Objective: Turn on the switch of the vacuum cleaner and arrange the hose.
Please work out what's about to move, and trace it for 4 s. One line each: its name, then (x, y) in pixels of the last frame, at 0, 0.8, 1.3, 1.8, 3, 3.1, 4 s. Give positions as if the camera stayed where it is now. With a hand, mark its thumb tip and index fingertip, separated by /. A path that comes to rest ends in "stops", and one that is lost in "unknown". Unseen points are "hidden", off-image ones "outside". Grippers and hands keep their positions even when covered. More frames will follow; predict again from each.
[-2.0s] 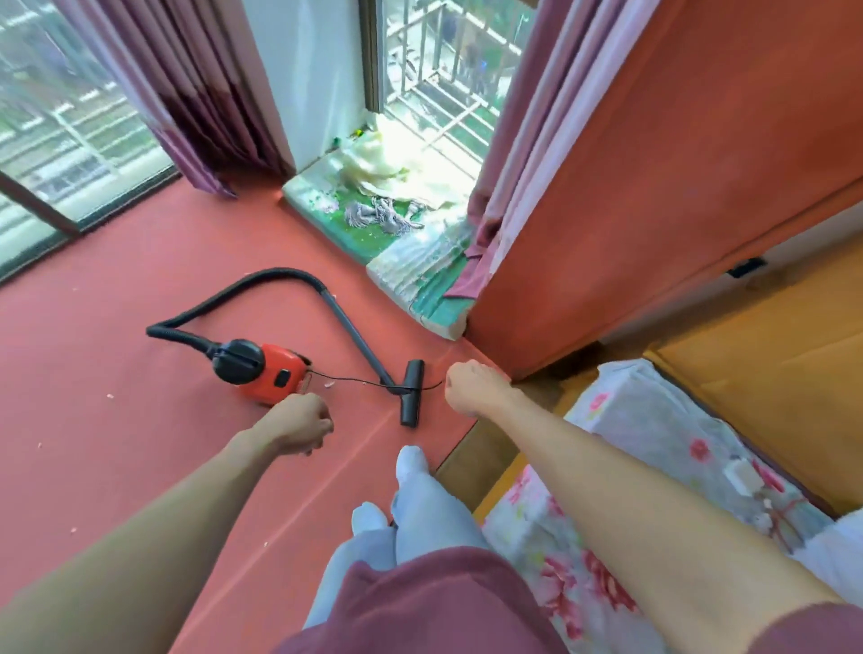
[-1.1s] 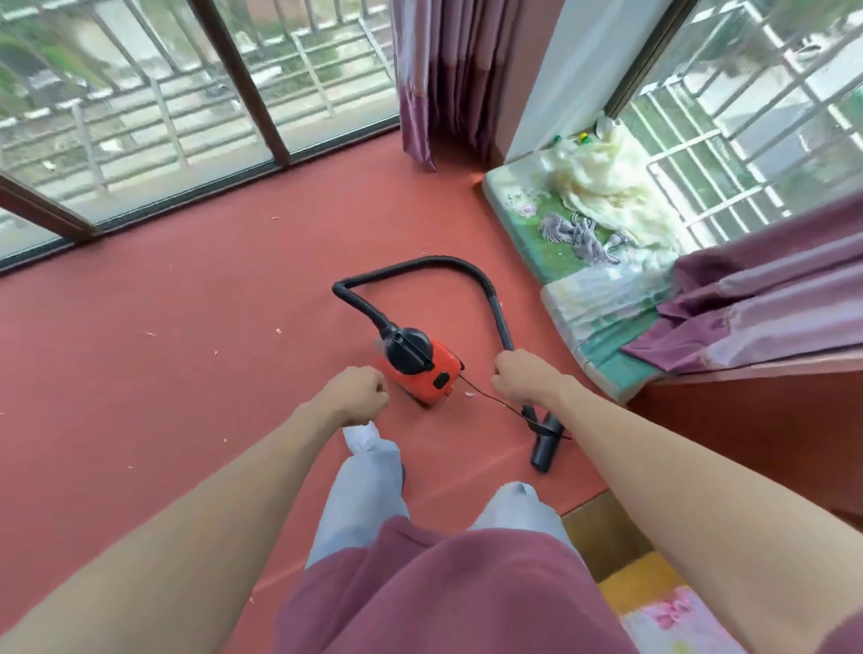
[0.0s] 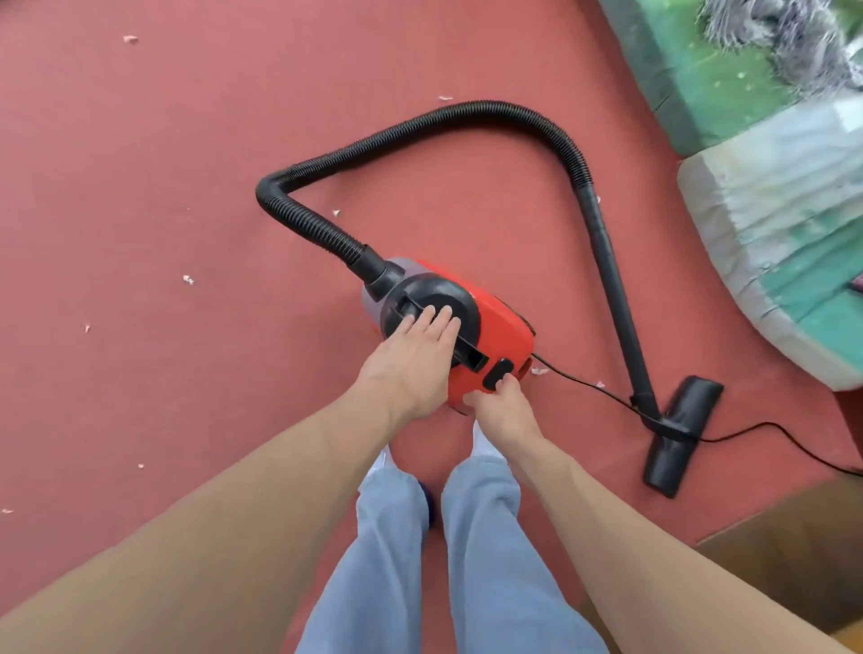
red and black vacuum cleaner body: (461, 328) (461, 328) (434, 339) (426, 340) outside hidden hidden
black vacuum hose with wand and floor nozzle: (560, 142) (560, 142) (560, 142) (537, 120) (297, 228) (240, 266) (294, 326)
left hand: (433, 358)/(452, 307) (442, 363)/(463, 311) (338, 316)/(350, 313) (323, 236)/(320, 230) (100, 477)/(162, 384) outside unknown
right hand: (470, 399)/(487, 381) (475, 396)/(477, 378) (422, 294)/(408, 281) (405, 284)/(389, 281) outside outside unknown

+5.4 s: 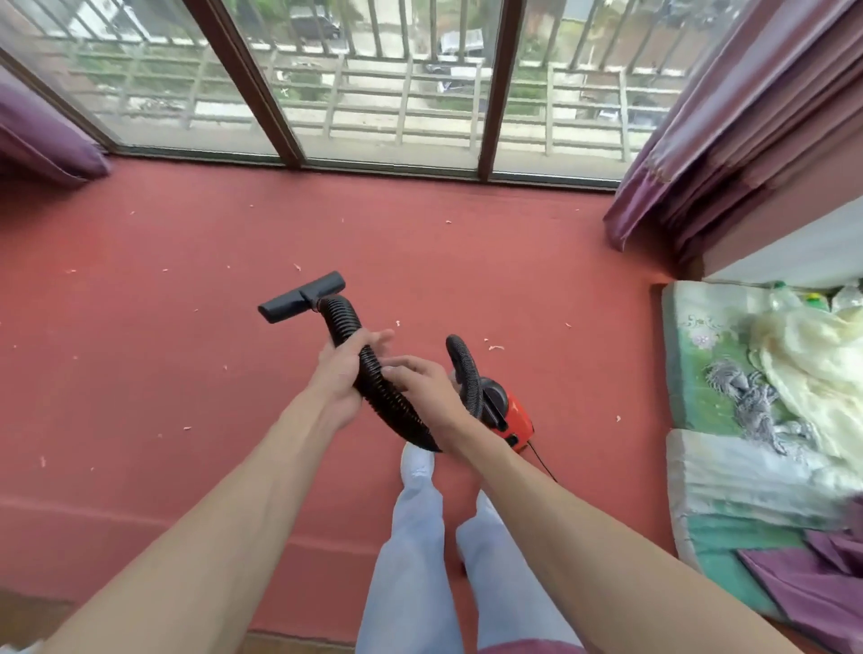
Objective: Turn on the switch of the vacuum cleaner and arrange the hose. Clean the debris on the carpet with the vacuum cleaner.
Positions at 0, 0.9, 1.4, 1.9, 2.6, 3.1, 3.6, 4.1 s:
red and black vacuum cleaner body: (503, 414) (296, 516) (216, 577) (86, 427) (191, 290) (419, 440) stops
black vacuum hose with wand and floor nozzle: (361, 361) (207, 442) (86, 335) outside (179, 147) (233, 138) (279, 255) (268, 325)
left hand: (383, 339)/(373, 333) (202, 499)/(198, 465) (82, 387)/(65, 368) outside (156, 155)/(165, 153) (189, 116)/(185, 122) (258, 243)/(256, 252) (253, 312)/(247, 329)
right hand: (382, 375)/(374, 374) (232, 374)/(227, 383) (102, 251)/(102, 262) outside (205, 109)/(213, 115) (284, 125)/(277, 127) (307, 243)/(310, 247) (290, 321)/(292, 322)

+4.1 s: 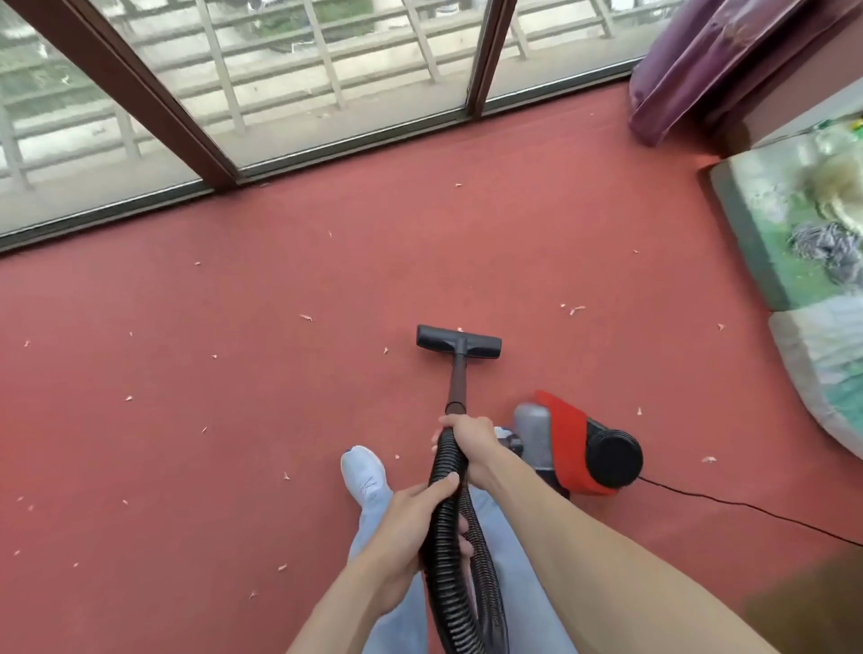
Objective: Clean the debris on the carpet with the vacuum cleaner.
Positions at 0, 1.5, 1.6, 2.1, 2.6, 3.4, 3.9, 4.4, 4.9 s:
black vacuum hose with wand and floor nozzle: (448, 465) (438, 323) (448, 303) (452, 262) (459, 266) (561, 249) (602, 217) (601, 181) (622, 219)
left hand: (462, 478)/(463, 505) (435, 313)/(449, 343) (444, 287)/(458, 317) (454, 254)/(456, 281) (447, 255)/(445, 280) (566, 241)/(560, 253) (600, 205)/(597, 224) (619, 164)/(596, 197) (619, 209)/(604, 229)
right hand: (439, 428)/(443, 429) (431, 285)/(429, 302) (440, 266)/(437, 279) (460, 234)/(454, 239) (496, 251)/(476, 250) (585, 242)/(566, 245) (631, 209)/(625, 211) (622, 171)/(599, 182) (652, 215)/(639, 221)

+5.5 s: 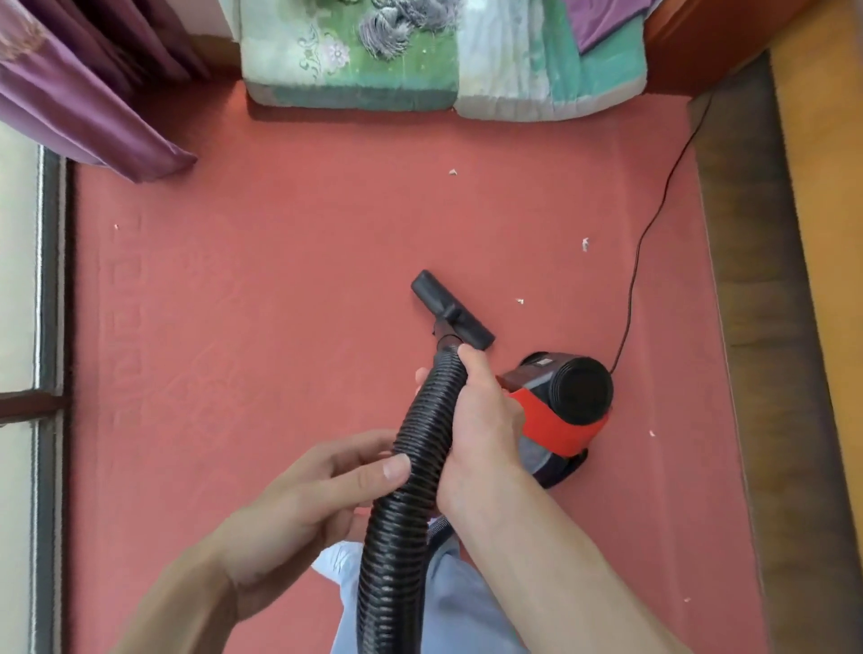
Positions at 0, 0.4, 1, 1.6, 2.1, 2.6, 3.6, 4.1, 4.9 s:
red and black vacuum cleaner body: (556, 411) (556, 411) (556, 411) (556, 411) (556, 411) (556, 411) (686, 414) (632, 363) (589, 358)
black vacuum hose with wand and floor nozzle: (426, 432) (463, 407) (463, 432) (510, 461) (507, 488) hidden hidden hidden hidden
left hand: (410, 469)/(442, 450) (458, 443)/(469, 440) (477, 470)/(477, 512) (497, 499)/(515, 537) (662, 635)/(567, 630) unknown
right hand: (449, 347)/(430, 374) (505, 337)/(496, 346) (506, 338)/(491, 364) (556, 389)/(550, 413) (504, 352)/(499, 375) (214, 475)/(305, 429) unknown

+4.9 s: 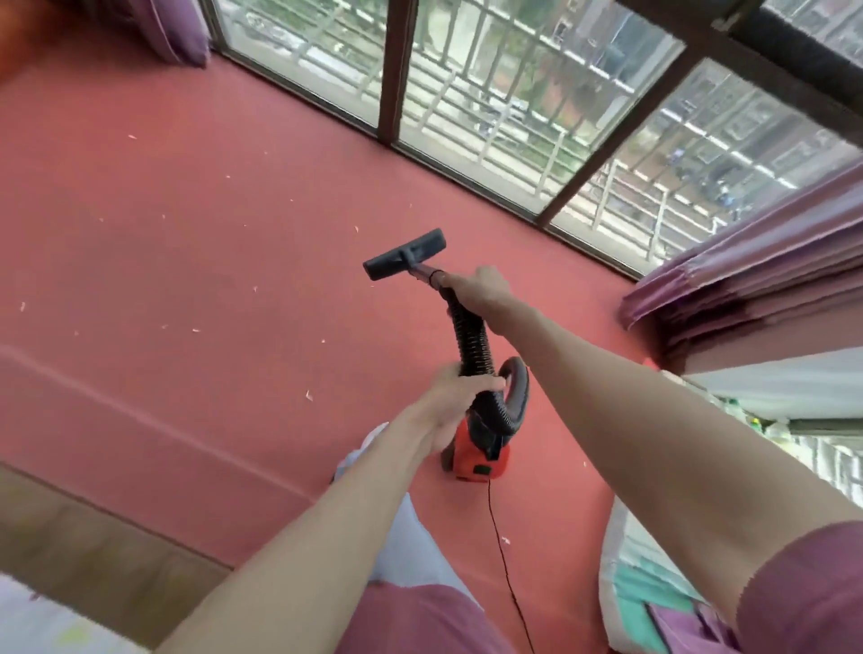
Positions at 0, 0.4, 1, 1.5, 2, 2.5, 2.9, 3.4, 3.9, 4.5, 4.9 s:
black vacuum hose with wand and floor nozzle: (472, 344) (438, 448) (494, 524) (496, 544) (485, 542) (492, 589) (478, 561) (510, 572) (522, 564) (521, 559) (527, 564)
left hand: (505, 388)/(500, 381) (466, 487)/(461, 478) (512, 549)/(512, 554) (515, 558)/(519, 573) (513, 559)/(515, 562) (528, 603)/(530, 602) (488, 569)/(502, 577) (522, 584)/(527, 575) (527, 572)/(535, 562) (527, 567)/(537, 560) (536, 571)/(545, 565)
right hand: (432, 279)/(449, 300) (401, 392)/(411, 401) (464, 489)/(479, 490) (464, 507)/(477, 505) (458, 522)/(466, 520) (471, 564)/(475, 562) (452, 539)/(456, 539) (474, 548)/(484, 553) (477, 538)/(483, 540) (482, 536)/(487, 541) (494, 546)/(492, 545)

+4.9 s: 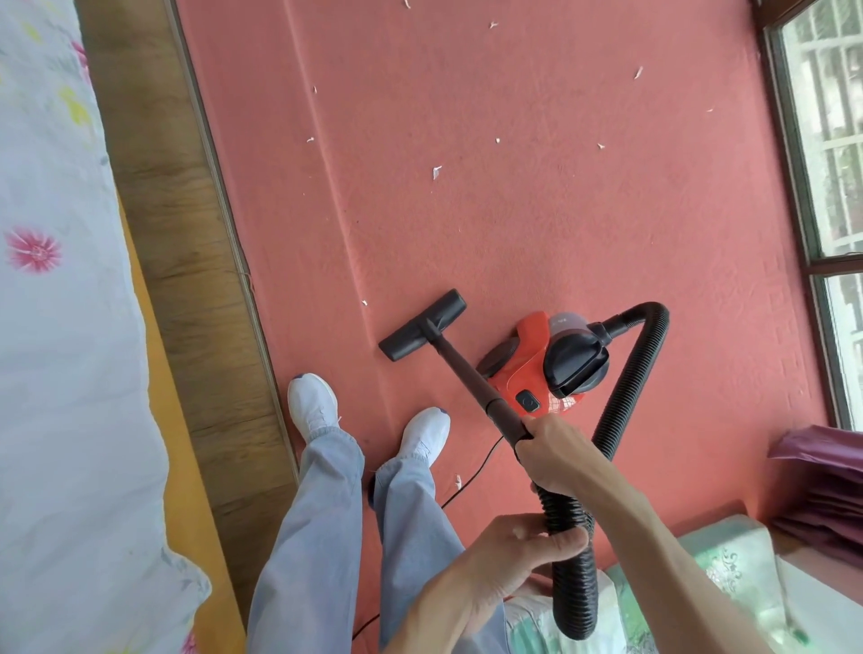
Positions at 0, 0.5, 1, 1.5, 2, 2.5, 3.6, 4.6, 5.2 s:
black vacuum hose with wand and floor nozzle: (562, 510) (575, 524) (493, 455) (475, 479) (435, 459) (447, 492) (492, 307) outside outside
left hand: (592, 530)/(584, 538) (608, 546)/(596, 553) (502, 475)/(504, 492) (492, 510)/(489, 522) (453, 477)/(454, 495) (462, 520)/(467, 515) (537, 326)/(504, 368) unknown
right hand: (532, 449)/(523, 448) (541, 455)/(529, 458) (473, 385)/(469, 397) (455, 421)/(457, 429) (416, 397)/(415, 400) (431, 428)/(417, 432) (491, 238)/(484, 255) outside outside

